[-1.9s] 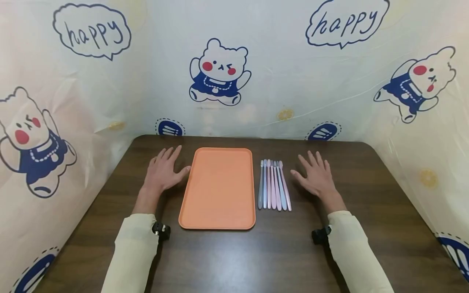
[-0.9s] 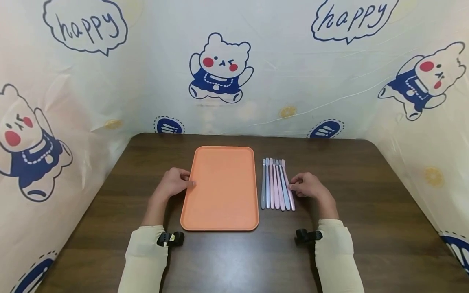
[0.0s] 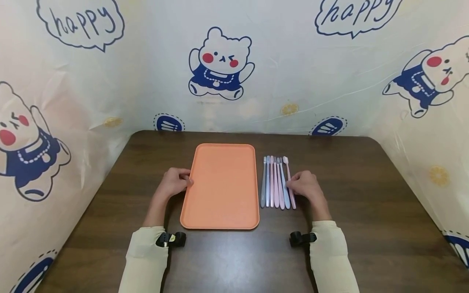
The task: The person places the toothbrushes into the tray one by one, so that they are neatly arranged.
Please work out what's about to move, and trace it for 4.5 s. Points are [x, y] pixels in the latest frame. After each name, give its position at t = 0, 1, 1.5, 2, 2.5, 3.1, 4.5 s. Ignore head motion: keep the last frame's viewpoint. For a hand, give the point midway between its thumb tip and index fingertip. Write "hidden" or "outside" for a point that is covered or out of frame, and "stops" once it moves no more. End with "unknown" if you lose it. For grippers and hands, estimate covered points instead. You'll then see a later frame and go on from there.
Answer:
slim pink toothbrush: [290, 182] [281, 174] [270, 173] [253, 173] [234, 175] [215, 176] [203, 176]
right hand: [282, 184] [275, 176] [263, 175] [246, 175] [227, 176] [207, 177] [197, 177]

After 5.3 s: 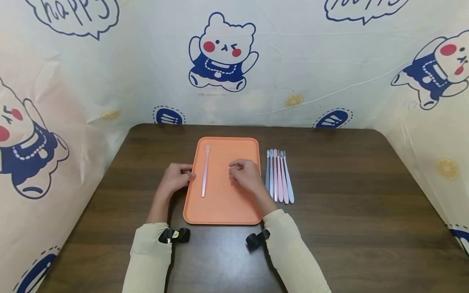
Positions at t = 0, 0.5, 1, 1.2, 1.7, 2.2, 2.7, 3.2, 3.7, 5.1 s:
light blue toothbrush: [288, 177] [288, 177] [288, 177] [288, 177] [288, 177] [288, 177] [289, 177] [290, 176] [290, 176] [260, 170]
right hand: [222, 168] [244, 166] [252, 168] [256, 167] [272, 166] [282, 171] [284, 178] [285, 179] [285, 179] [254, 172]

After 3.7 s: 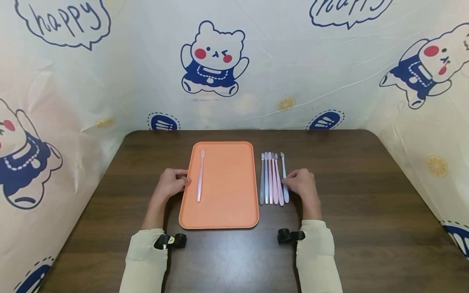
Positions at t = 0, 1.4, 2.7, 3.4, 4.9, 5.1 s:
light blue toothbrush: [284, 177] [254, 172] [216, 174] [211, 176] stops
right hand: [279, 181] [248, 175] [209, 176] [203, 178] stops

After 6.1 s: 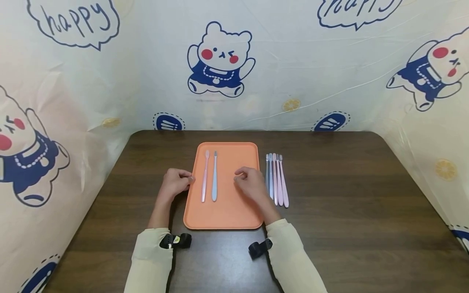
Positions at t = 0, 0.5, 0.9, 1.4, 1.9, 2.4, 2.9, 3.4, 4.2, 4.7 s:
pale lilac toothbrush: [284, 181] [284, 181] [284, 181] [284, 181] [284, 181] [284, 181] [286, 179] [286, 179] [286, 173] [278, 170]
right hand: [227, 176] [230, 177] [235, 176] [253, 171] [272, 170] [279, 179] [281, 181] [280, 182] [280, 177] [271, 173]

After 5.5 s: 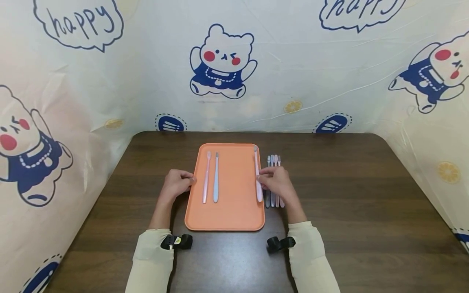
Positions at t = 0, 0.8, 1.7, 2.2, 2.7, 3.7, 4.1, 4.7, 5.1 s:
pale lilac toothbrush: [257, 174] [239, 180] [228, 178] stops
right hand: [252, 176] [232, 181] [220, 180] [217, 180] [216, 180] [217, 180] [221, 180] [232, 180] [235, 180]

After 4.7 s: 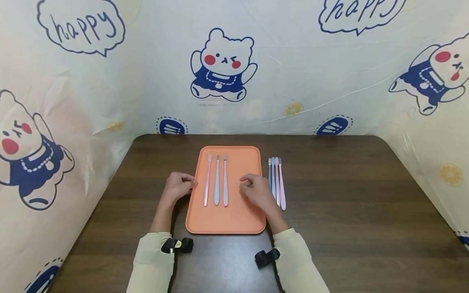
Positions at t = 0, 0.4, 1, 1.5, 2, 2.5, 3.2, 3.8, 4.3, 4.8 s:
pink wide-handled toothbrush: [281, 184] [281, 184] [281, 184] [281, 184] [281, 184] [284, 183] [287, 183] [283, 175] [270, 175] [256, 175]
right hand: [233, 182] [235, 183] [251, 178] [273, 174] [278, 186] [279, 188] [280, 188] [277, 179] [264, 179] [250, 179]

